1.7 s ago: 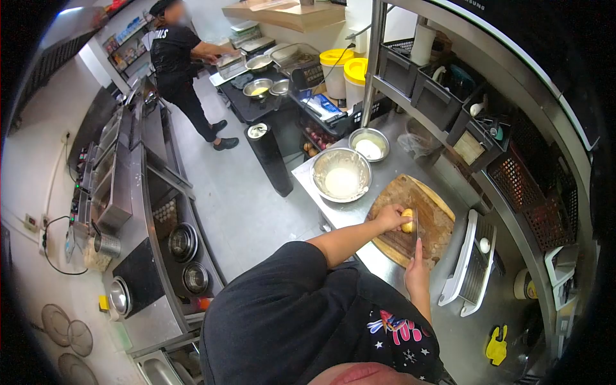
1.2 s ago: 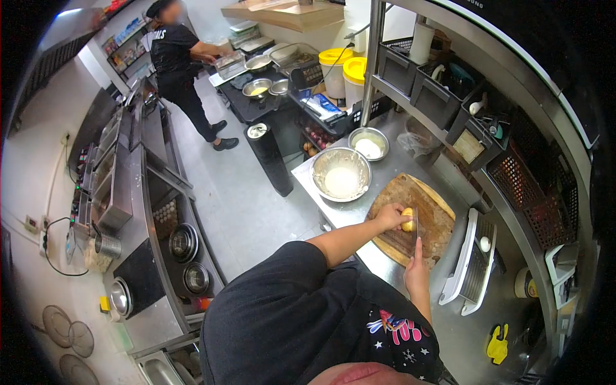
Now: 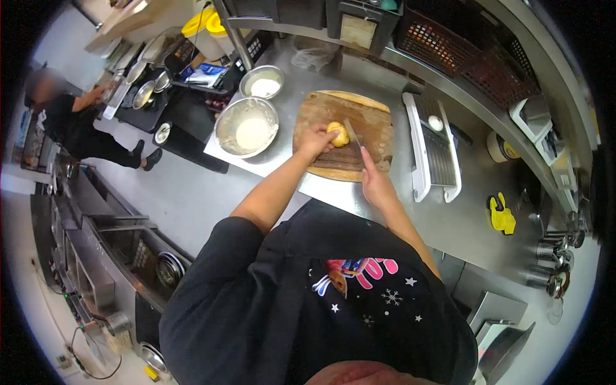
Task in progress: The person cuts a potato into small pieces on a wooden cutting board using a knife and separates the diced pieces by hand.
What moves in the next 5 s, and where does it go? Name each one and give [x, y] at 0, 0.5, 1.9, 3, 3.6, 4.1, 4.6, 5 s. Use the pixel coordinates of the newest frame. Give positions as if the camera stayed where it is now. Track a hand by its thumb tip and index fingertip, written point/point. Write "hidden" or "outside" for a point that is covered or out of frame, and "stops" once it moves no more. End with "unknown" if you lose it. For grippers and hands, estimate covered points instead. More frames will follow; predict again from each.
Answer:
kitchen knife: [355, 139] [347, 143] [350, 140] [352, 138] [351, 137] [346, 135] stops
right hand: [364, 172]/[365, 148] [360, 178]/[358, 150] [361, 173]/[360, 149] [363, 172]/[360, 148] [365, 171]/[359, 147] [355, 165]/[353, 143] [357, 171]/[355, 147] [354, 173]/[351, 148]

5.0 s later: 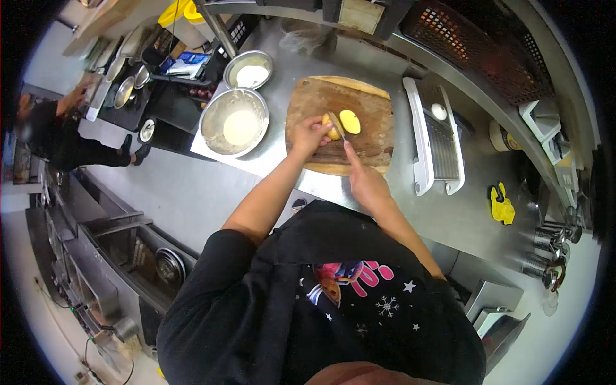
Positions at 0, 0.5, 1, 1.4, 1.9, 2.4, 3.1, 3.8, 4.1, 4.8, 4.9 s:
kitchen knife: [340, 131] [337, 130] [341, 132] [369, 139] [371, 142] [366, 144] [360, 141] stops
yellow potato: [330, 126] [331, 126] [336, 124] [337, 125] [334, 145] [347, 132] stops
potato end slice with skin: [349, 121] [349, 121] [349, 121] [349, 121] [367, 110] stops
left hand: [330, 125]/[327, 121] [330, 126]/[325, 121] [340, 133]/[327, 129] [319, 100]/[314, 91] [335, 138]/[334, 133] [349, 150]/[341, 118] stops
right hand: [354, 172]/[350, 144] [353, 170]/[346, 141] [351, 164]/[347, 138] [378, 175]/[380, 149] [384, 174]/[382, 152] [379, 178]/[376, 154] [374, 176]/[369, 151] stops

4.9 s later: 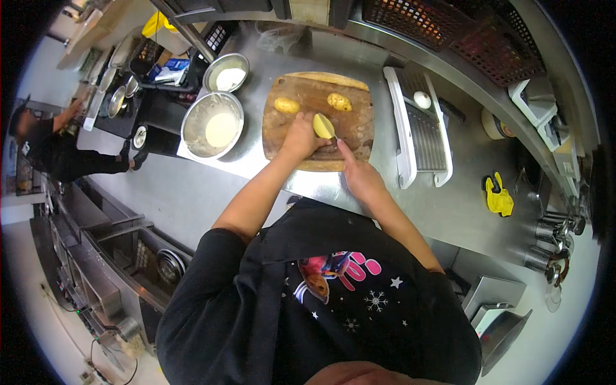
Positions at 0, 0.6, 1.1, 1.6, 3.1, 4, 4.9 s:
left hand: [326, 143]/[313, 116] [326, 142]/[313, 113] [310, 132]/[328, 114] [311, 133]/[328, 117] [329, 134]/[321, 116] [322, 138]/[314, 123] [317, 141]/[309, 126]

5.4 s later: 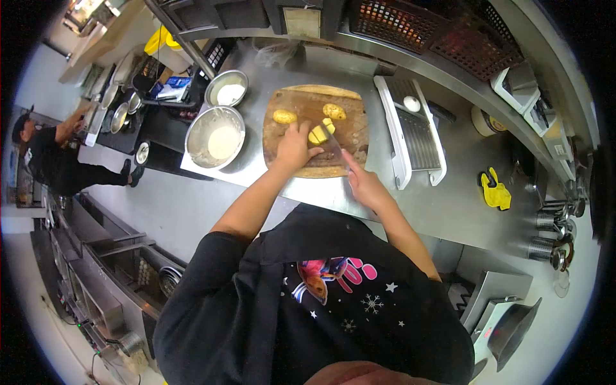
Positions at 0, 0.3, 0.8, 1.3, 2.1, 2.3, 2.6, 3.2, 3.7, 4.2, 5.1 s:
kitchen knife: [334, 144] [358, 145] [357, 141] [342, 153] [350, 145] [346, 145] [343, 143] [340, 143] [357, 142] [361, 141] [352, 142]
yellow potato: [320, 133] [331, 129] [321, 114] [314, 113] stops
potato end slice with skin: [285, 116] [285, 116] [285, 116] [303, 139] [331, 142] [332, 141] [332, 142] [332, 142] [334, 141] [342, 131] [341, 131]
left hand: [320, 147]/[309, 127] [341, 135]/[327, 119] [321, 109]/[313, 95] [307, 140]/[294, 128] [333, 148]/[324, 132] [334, 142]/[325, 133] [332, 141]/[323, 134] [330, 142]/[322, 134] [329, 143]/[336, 128] [340, 139]/[337, 125] [335, 139]/[330, 132]
right hand: [351, 175]/[346, 151] [370, 179]/[369, 155] [370, 175]/[369, 153] [357, 184]/[354, 161] [366, 175]/[362, 153] [365, 177]/[357, 153] [367, 174]/[356, 152] [363, 171]/[351, 150] [371, 173]/[368, 152] [374, 170]/[370, 148] [373, 175]/[365, 153]

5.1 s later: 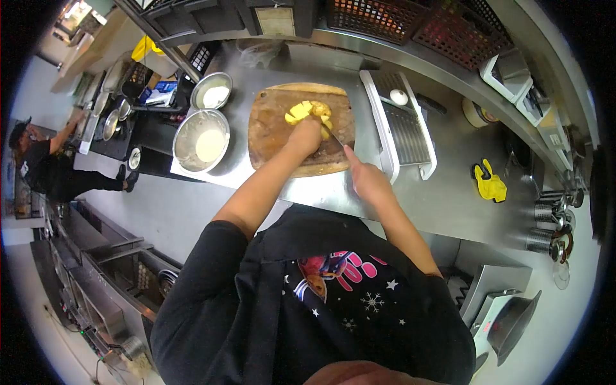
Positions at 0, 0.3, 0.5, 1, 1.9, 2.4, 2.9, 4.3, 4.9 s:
kitchen knife: [336, 139] [334, 140] [331, 140] [326, 145] [351, 154] [355, 156] [352, 152] [345, 162] [340, 151]
potato end slice with skin: [325, 128] [325, 128] [326, 128] [323, 130] [327, 132] [334, 136] [333, 135] [326, 139] [320, 137]
left hand: [321, 136]/[315, 130] [319, 137]/[314, 132] [320, 137]/[314, 132] [311, 140]/[307, 135] [320, 133]/[329, 125] [330, 136]/[325, 130] [329, 140]/[326, 134] [321, 145]/[318, 141] [316, 134]/[312, 132]
right hand: [359, 172]/[349, 149] [352, 175]/[346, 152] [350, 173]/[342, 150] [347, 179]/[337, 155] [366, 185]/[364, 163] [368, 185]/[368, 164] [367, 187]/[362, 163] [362, 189]/[357, 169] [355, 182]/[350, 162]

